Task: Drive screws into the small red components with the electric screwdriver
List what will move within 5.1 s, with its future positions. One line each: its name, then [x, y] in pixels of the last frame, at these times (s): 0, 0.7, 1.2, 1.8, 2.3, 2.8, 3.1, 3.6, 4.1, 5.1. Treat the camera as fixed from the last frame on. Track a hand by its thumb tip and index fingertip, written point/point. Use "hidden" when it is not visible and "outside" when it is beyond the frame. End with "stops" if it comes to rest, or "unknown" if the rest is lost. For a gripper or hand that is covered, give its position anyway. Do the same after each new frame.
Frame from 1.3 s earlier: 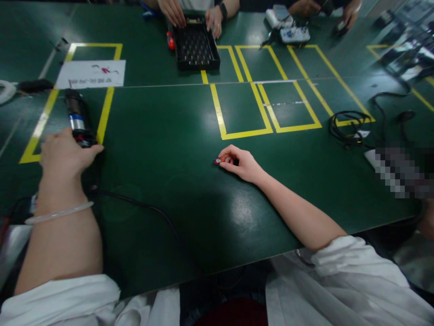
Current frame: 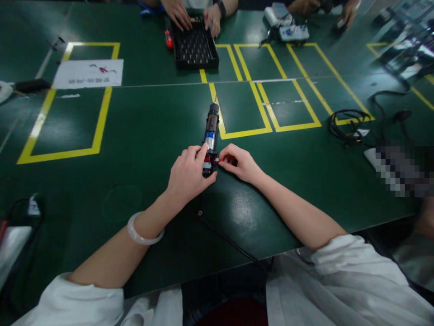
black corded electric screwdriver: [211, 139] [212, 139] [211, 138] [211, 137] [187, 130] [98, 118] [77, 120] stops
small red component: [217, 159] [215, 161] [215, 161] [213, 161] [186, 151] [108, 135] [90, 136] [96, 136] [90, 133] [214, 170]
left hand: [213, 171]/[208, 145] [213, 171]/[208, 145] [215, 170]/[206, 144] [213, 164]/[205, 141] [191, 153]/[179, 132] [121, 135]/[94, 122] [102, 135]/[81, 128] [110, 137]/[88, 127] [100, 134]/[87, 128] [212, 171]/[213, 147]
right hand: [220, 164]/[222, 163] [221, 163]/[217, 164] [223, 162]/[220, 161] [222, 162]/[219, 162] [221, 162]/[220, 161] [222, 162]/[220, 162] [222, 162]/[220, 163] [222, 162]/[220, 164] [222, 162]/[220, 164] [216, 174]/[214, 168]

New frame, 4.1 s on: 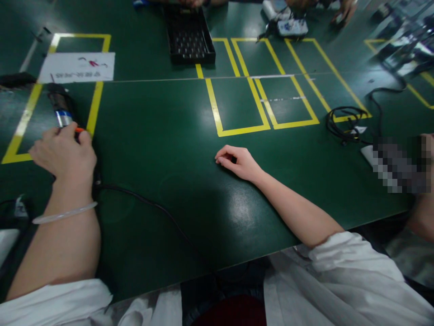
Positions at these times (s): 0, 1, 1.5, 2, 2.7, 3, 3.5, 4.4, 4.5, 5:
black corded electric screwdriver: [63, 116] [62, 115] [62, 115] [62, 115] [62, 115] [61, 116] [75, 117] [202, 136] [205, 138] [207, 139]
small red component: [79, 130] [211, 168] [212, 166] [211, 166] [212, 162] [212, 163] [212, 164] [217, 157] [216, 157] [212, 162]
left hand: [90, 131]/[76, 126] [209, 170]/[210, 145] [211, 168]/[209, 165] [211, 170]/[207, 166] [128, 135]/[108, 116] [97, 135]/[67, 131] [108, 140]/[81, 130] [203, 169]/[200, 142] [205, 170]/[202, 143] [207, 172]/[204, 144]
right hand: [219, 160]/[217, 162] [213, 173]/[210, 166] [213, 170]/[212, 162] [213, 171]/[213, 166] [214, 168]/[214, 161] [214, 168]/[214, 162] [214, 167]/[213, 162] [218, 160]/[220, 155] [217, 160]/[219, 155] [215, 166]/[217, 165]

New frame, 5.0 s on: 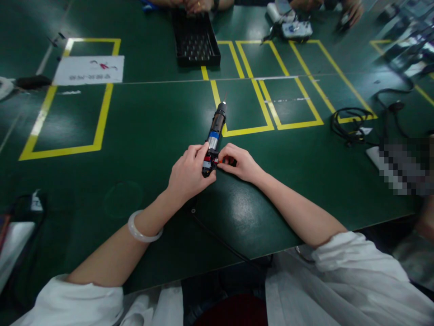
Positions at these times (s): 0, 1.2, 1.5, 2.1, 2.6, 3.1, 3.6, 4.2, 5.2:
black corded electric screwdriver: [214, 139] [209, 135] [167, 122] [70, 116] [73, 115] [80, 115] [144, 122] [205, 134] [205, 133]
small red component: [216, 161] [205, 158] [167, 142] [81, 130] [87, 128] [91, 129] [150, 138] [209, 155] [219, 156]
left hand: [212, 171]/[209, 144] [207, 160]/[198, 137] [174, 144]/[158, 126] [93, 130]/[73, 126] [98, 128]/[80, 125] [102, 127]/[90, 121] [157, 139]/[150, 130] [212, 158]/[211, 145] [221, 159]/[220, 158]
right hand: [219, 165]/[221, 164] [223, 159]/[220, 158] [224, 158]/[221, 159] [223, 158]/[220, 161] [222, 158]/[220, 161] [223, 159]/[221, 161] [223, 159]/[220, 160] [222, 159]/[218, 155] [223, 156]/[224, 155]

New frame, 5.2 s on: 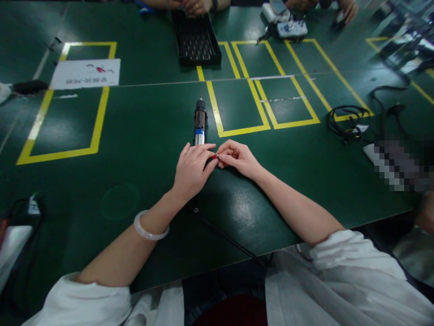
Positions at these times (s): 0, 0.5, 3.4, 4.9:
black corded electric screwdriver: [199, 134] [200, 134] [65, 117] [65, 117]
small red component: [215, 157] [216, 158] [96, 128] [215, 155]
left hand: [217, 160]/[216, 158] [216, 161]/[215, 158] [93, 123]/[96, 125] [219, 160]/[215, 155]

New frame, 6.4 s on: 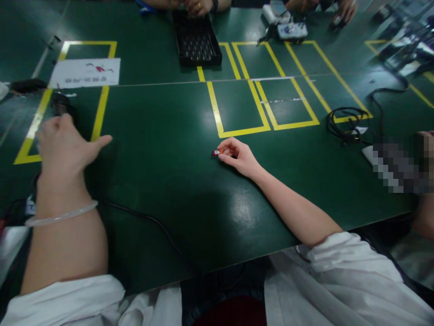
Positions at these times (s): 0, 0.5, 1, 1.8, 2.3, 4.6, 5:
black corded electric screwdriver: [63, 116] [62, 126] [139, 121] [207, 136] [208, 136] [70, 123] [71, 122]
small red component: [217, 153] [216, 154] [215, 154] [215, 158] [213, 159] [84, 141] [140, 123]
right hand: [218, 157]/[219, 150] [217, 158]/[218, 151] [216, 157]/[219, 153] [218, 161]/[217, 161] [219, 162]/[215, 162] [220, 159]/[217, 158] [220, 159]/[217, 158]

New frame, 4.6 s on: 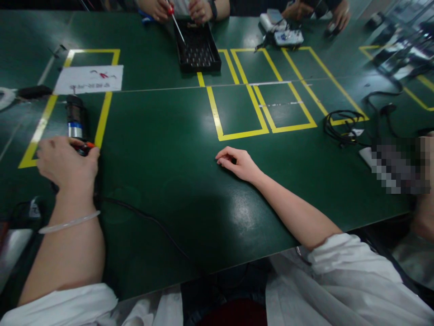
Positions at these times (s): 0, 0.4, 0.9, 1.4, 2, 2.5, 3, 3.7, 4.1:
small red component: [88, 145] [143, 126] [215, 164] stops
left hand: [108, 148]/[94, 143] [143, 133]/[144, 127] [212, 157]/[216, 149] [216, 160]/[214, 162] [219, 168]/[214, 162] [217, 166]/[213, 160] [215, 166]/[213, 159] stops

